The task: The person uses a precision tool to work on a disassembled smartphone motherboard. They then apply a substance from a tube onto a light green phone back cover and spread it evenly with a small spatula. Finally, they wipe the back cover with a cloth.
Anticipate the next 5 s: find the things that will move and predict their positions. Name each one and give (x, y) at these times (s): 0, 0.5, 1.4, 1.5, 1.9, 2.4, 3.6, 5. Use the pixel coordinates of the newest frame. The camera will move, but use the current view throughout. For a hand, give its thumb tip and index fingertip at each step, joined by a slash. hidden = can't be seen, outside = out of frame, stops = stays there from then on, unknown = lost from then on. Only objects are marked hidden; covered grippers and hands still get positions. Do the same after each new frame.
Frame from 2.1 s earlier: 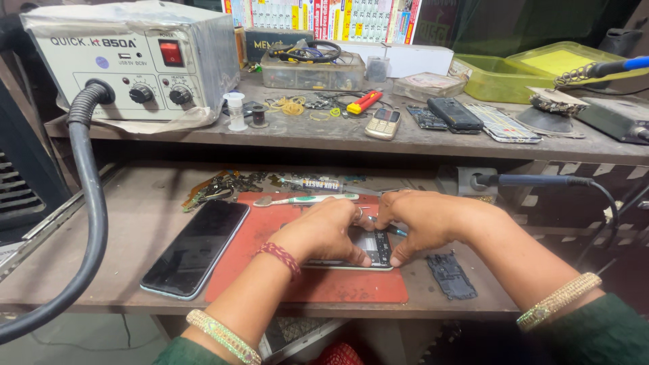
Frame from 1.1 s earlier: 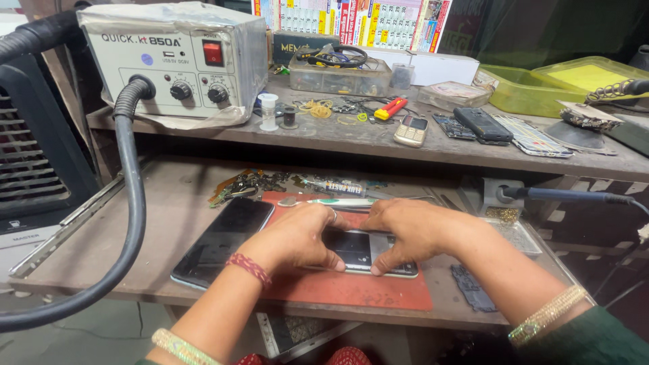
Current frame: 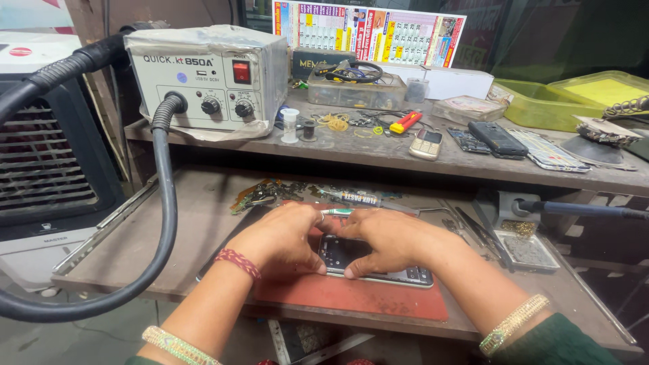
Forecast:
light green smartphone: (369, 261) (369, 262) (370, 261) (371, 260) (383, 247) (380, 234) (351, 243) (359, 242)
left hand: (316, 273)/(333, 234) (316, 273)/(329, 238) (316, 267)/(330, 233) (316, 264)/(330, 232) (335, 244)/(343, 218) (338, 211)/(340, 197) (317, 226)/(320, 215) (352, 232)/(350, 218)
right hand: (352, 280)/(337, 231) (348, 282)/(329, 234) (354, 285)/(333, 231) (351, 282)/(325, 223) (364, 241)/(345, 208) (365, 222)/(352, 213) (347, 233)/(342, 215) (364, 233)/(365, 226)

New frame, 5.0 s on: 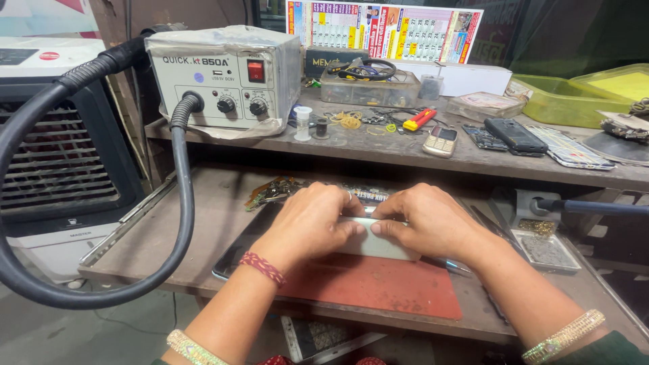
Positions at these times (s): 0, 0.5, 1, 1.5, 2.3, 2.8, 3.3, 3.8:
light green smartphone: (367, 239) (364, 236) (364, 234) (337, 216) (358, 250) (358, 251) (360, 249) (357, 253)
flux paste syringe: (363, 195) (363, 195) (363, 195) (363, 195) (363, 195) (363, 195) (354, 175) (341, 178)
left hand: (361, 229)/(359, 215) (359, 227)/(359, 213) (361, 222)/(363, 213) (332, 197)/(335, 190) (350, 228)/(352, 221) (352, 231)/(357, 225) (345, 237)/(353, 226) (336, 199)/(339, 189)
right hand: (372, 230)/(374, 224) (387, 227)/(387, 216) (394, 224)/(392, 212) (409, 237)/(405, 218) (405, 208)/(400, 200) (377, 210)/(374, 203) (377, 194)/(376, 182) (358, 194)/(352, 182)

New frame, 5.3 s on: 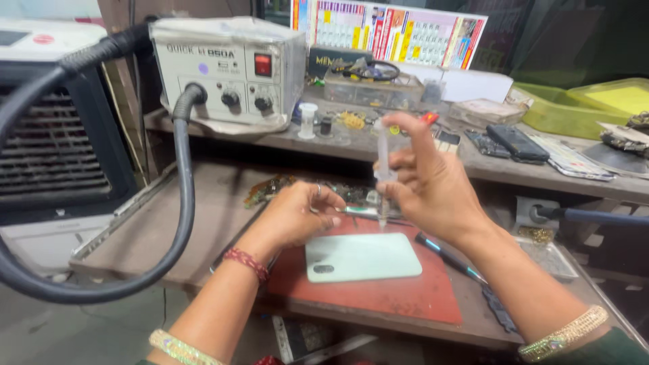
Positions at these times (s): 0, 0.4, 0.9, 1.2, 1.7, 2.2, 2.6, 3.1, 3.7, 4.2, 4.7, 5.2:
flux paste syringe: (384, 174) (410, 179) (372, 170) (354, 186) (339, 221) (342, 226) (349, 224) (352, 191) (340, 199) stops
white and green toothbrush: (359, 211) (359, 211) (359, 211) (359, 211) (359, 211) (351, 209) (375, 180) (388, 175) (377, 205) (366, 239) (368, 238) (352, 234)
left hand: (338, 222)/(343, 207) (338, 229)/(340, 216) (332, 215)/(332, 207) (324, 211)/(321, 204) (320, 210)/(317, 205) (308, 216)/(310, 212) (331, 225)/(341, 212) (336, 185)/(339, 181) (323, 243)/(320, 217) (324, 278)/(317, 235) (320, 273)/(315, 231) (323, 275)/(315, 224)
right hand: (383, 188)/(389, 124) (407, 185)/(422, 122) (371, 187)/(364, 120) (365, 201)/(329, 152) (340, 222)/(324, 197) (363, 212)/(362, 207) (385, 189)/(387, 182) (393, 182)/(398, 177) (402, 213)/(388, 197) (376, 243)/(376, 238) (377, 243)/(371, 238) (359, 240)/(352, 233)

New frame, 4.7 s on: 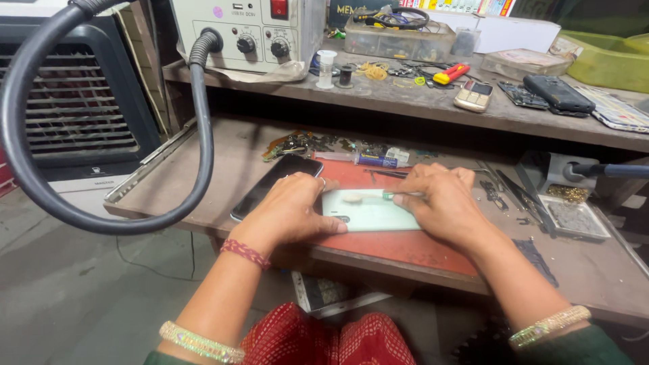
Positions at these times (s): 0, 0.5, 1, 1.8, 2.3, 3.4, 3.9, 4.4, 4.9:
white and green toothbrush: (389, 196) (371, 188) (375, 186) (378, 185) (380, 198) (385, 192) (396, 189) (389, 190) (403, 200)
left hand: (339, 229)/(334, 188) (341, 232)/(334, 182) (347, 231)/(332, 168) (340, 237)/(336, 189) (337, 241)/(335, 189) (351, 229)/(348, 182) (345, 222)/(348, 192) stops
right hand: (398, 203)/(391, 197) (379, 199)/(372, 192) (373, 199)/(377, 192) (379, 197)/(384, 194) (385, 210)/(388, 207) (389, 200)/(394, 196) (395, 200)/(402, 198) (393, 203)/(396, 200) (408, 207)/(412, 204)

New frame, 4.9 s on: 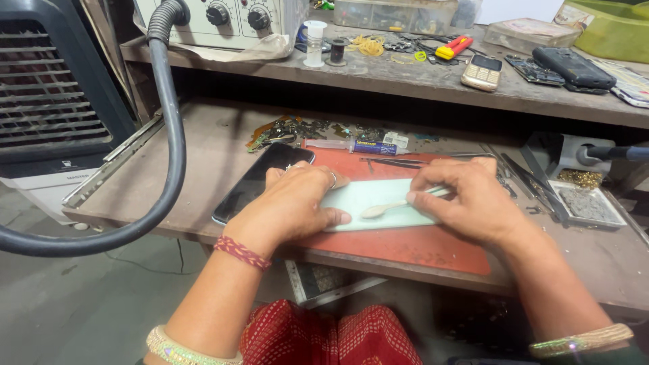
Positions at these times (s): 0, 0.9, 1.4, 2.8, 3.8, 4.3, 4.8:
white and green toothbrush: (412, 201) (410, 209) (455, 185) (393, 185) (434, 184) (464, 218) (419, 211)
left hand: (341, 223)/(339, 186) (340, 225)/(339, 190) (338, 224)/(337, 188) (344, 224)/(339, 150) (337, 227)/(348, 185) (338, 226)/(349, 192) (343, 216)/(342, 189)
right hand: (412, 200)/(416, 197) (415, 209)/(414, 202) (458, 184)/(462, 174) (392, 185)/(393, 168) (439, 188)/(437, 179) (462, 222)/(475, 214) (425, 213)/(425, 203)

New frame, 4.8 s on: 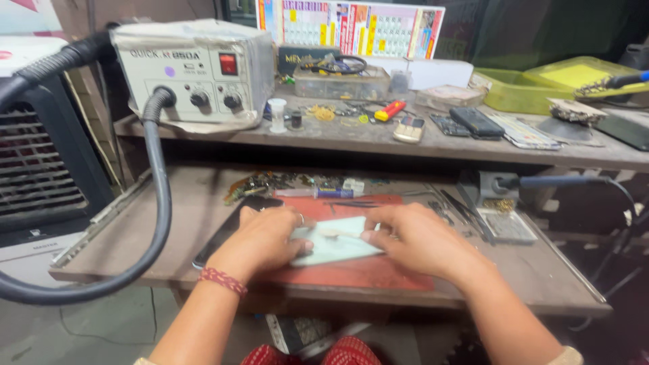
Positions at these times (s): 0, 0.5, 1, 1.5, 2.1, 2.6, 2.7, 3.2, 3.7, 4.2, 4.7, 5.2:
light green smartphone: (337, 241) (337, 236) (336, 240) (339, 239) (345, 232) (367, 231) (373, 237) (383, 239) stops
white and green toothbrush: (365, 236) (365, 209) (356, 215) (364, 218) (371, 192) (380, 192) (379, 194) (389, 202) (403, 202) (384, 191) (356, 184) (375, 185)
small black strip-shaped phone part: hidden hidden hidden hidden hidden hidden hidden hidden hidden hidden (353, 203) (366, 210)
left hand: (308, 249)/(307, 227) (315, 261)/(318, 219) (306, 268)/(316, 223) (306, 269)/(315, 221) (305, 244)/(318, 188) (346, 184)/(343, 171) (354, 187)/(351, 173) (356, 214)/(353, 190) (345, 213)/(351, 199) (346, 210)/(354, 193) (349, 201)/(349, 191) (354, 214)/(353, 201)
right hand: (368, 237)/(369, 230) (364, 247)/(366, 213) (360, 256)/(355, 216) (373, 264)/(357, 218) (370, 216)/(374, 210) (374, 215)/(370, 214) (374, 217)/(372, 217) (386, 222)/(384, 222) (401, 228)/(403, 210) (391, 209)/(388, 190) (360, 203)/(357, 190) (384, 202)/(378, 194)

